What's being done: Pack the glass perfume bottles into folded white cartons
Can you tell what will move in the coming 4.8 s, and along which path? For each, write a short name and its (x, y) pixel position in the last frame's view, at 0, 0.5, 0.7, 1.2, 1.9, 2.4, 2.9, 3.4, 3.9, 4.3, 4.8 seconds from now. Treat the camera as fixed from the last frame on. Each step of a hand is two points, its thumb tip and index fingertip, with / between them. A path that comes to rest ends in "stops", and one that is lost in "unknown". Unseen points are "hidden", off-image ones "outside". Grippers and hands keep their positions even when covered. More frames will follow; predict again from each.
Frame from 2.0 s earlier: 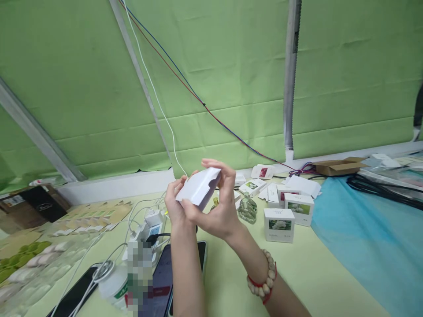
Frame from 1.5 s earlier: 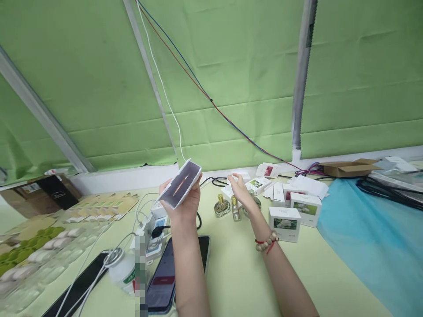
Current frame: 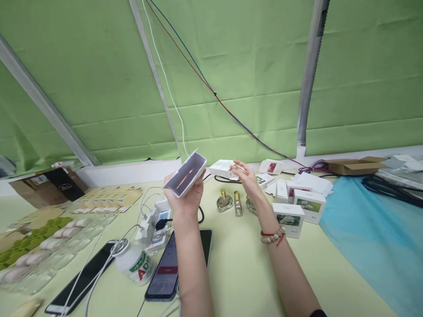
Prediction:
white cardboard inner liner: (186, 174) (181, 174) (183, 173) (196, 173) (230, 167) (253, 168) (265, 166) (242, 156) (243, 154) (264, 164) (272, 176)
white printed perfume carton: (223, 168) (241, 173) (232, 178) (251, 212) (260, 214) stops
left hand: (177, 170)/(183, 169) (165, 169)/(176, 165) (170, 168)/(180, 163) (183, 169)/(192, 164) (204, 162)/(209, 166) (223, 156)/(231, 167) (255, 169)/(241, 161) (235, 159)/(225, 157) (235, 160)/(229, 155) (256, 168)/(253, 161) (240, 169)/(253, 172)
right hand: (232, 169)/(233, 162) (247, 178)/(237, 166) (252, 179)/(236, 167) (262, 194)/(241, 187) (227, 199)/(258, 131) (247, 176)/(271, 132) (270, 162)/(281, 134) (270, 148)/(262, 140) (267, 149)/(256, 150) (259, 154)/(295, 132) (270, 158)/(289, 150)

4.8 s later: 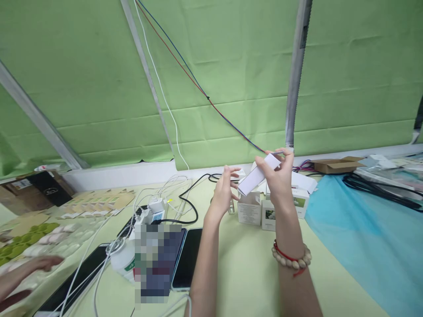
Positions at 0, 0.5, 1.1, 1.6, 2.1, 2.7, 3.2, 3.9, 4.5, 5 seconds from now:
white cardboard inner liner: (258, 174) (250, 187) (250, 188) (251, 188) (249, 187) (247, 186) (244, 191) (238, 199) (238, 197) hidden
white printed perfume carton: (249, 210) (248, 212) (246, 214) (245, 214) (243, 216) (244, 215) (241, 212) (238, 214) (239, 213) (239, 193)
right hand: (256, 158)/(274, 151) (246, 173)/(257, 169) (247, 177)/(257, 172) (251, 176)/(262, 171) (249, 176)/(259, 172) (239, 179)/(248, 172) (244, 183)/(242, 184) (242, 196)/(242, 189) (242, 196)/(242, 196) (253, 167)/(249, 166)

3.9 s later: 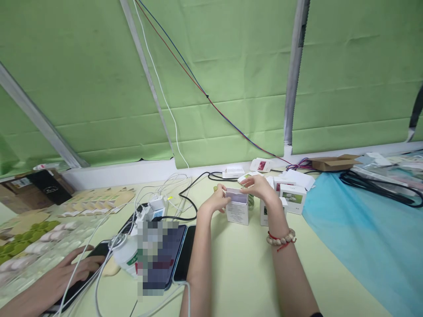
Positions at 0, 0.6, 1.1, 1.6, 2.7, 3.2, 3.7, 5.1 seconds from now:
white printed perfume carton: (237, 210) (238, 209) (238, 189) (234, 179) (201, 185) (201, 187) stops
round glass perfume bottle with gold cap: (215, 190) (215, 190) (215, 190) (215, 190) (215, 190) (215, 190) (220, 196) (218, 198)
left hand: (230, 200)/(227, 193) (233, 194)/(228, 196) (239, 180)/(229, 167) (228, 168)/(224, 162) (200, 169)/(219, 176) (194, 173)/(214, 179) (192, 173)/(202, 168) (198, 173)/(210, 179)
right hand: (241, 193)/(240, 186) (241, 193)/(241, 193) (251, 164)/(247, 164) (238, 166)/(235, 162) (235, 195)/(235, 187) (230, 187)/(224, 180) (217, 197)/(211, 192) (215, 205)/(212, 196)

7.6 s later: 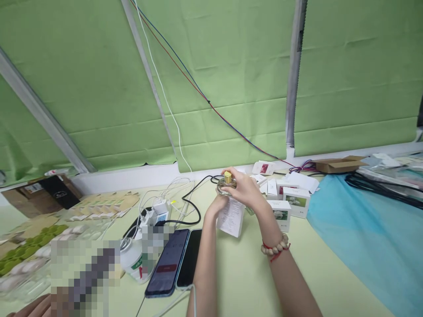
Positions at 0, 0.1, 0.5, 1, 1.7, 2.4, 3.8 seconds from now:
white printed perfume carton: hidden hidden (237, 209) (237, 218) (235, 217) (237, 221) (234, 221)
round glass perfume bottle with gold cap: (226, 185) (228, 185) (237, 185) (234, 193) (229, 192) (235, 197) (228, 199)
right hand: (224, 189)/(222, 176) (227, 188)/(224, 177) (235, 189)/(234, 180) (235, 197)/(235, 189) (230, 200)/(229, 190) (240, 204)/(235, 195) (231, 206)/(226, 196)

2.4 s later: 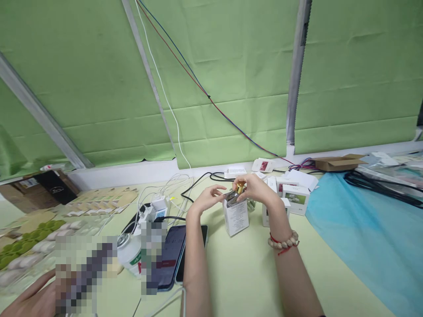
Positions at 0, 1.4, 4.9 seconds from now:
right hand: (239, 201)/(234, 192) (230, 203)/(225, 193) (238, 216)/(238, 210)

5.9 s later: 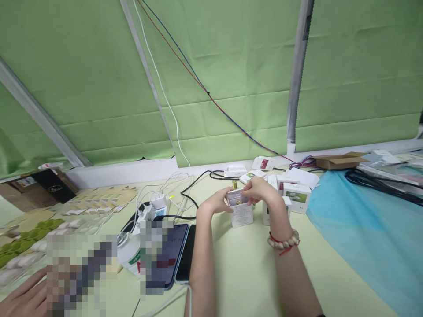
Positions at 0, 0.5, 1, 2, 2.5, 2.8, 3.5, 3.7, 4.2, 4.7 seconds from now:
right hand: (245, 198)/(243, 199) (254, 179)/(251, 178) (254, 195)/(251, 184) (247, 196)/(245, 199) (240, 188)/(240, 195) (241, 192)/(240, 197) (243, 197)/(240, 199) (245, 197)/(239, 199) (244, 200)/(239, 195) (239, 197)/(235, 202)

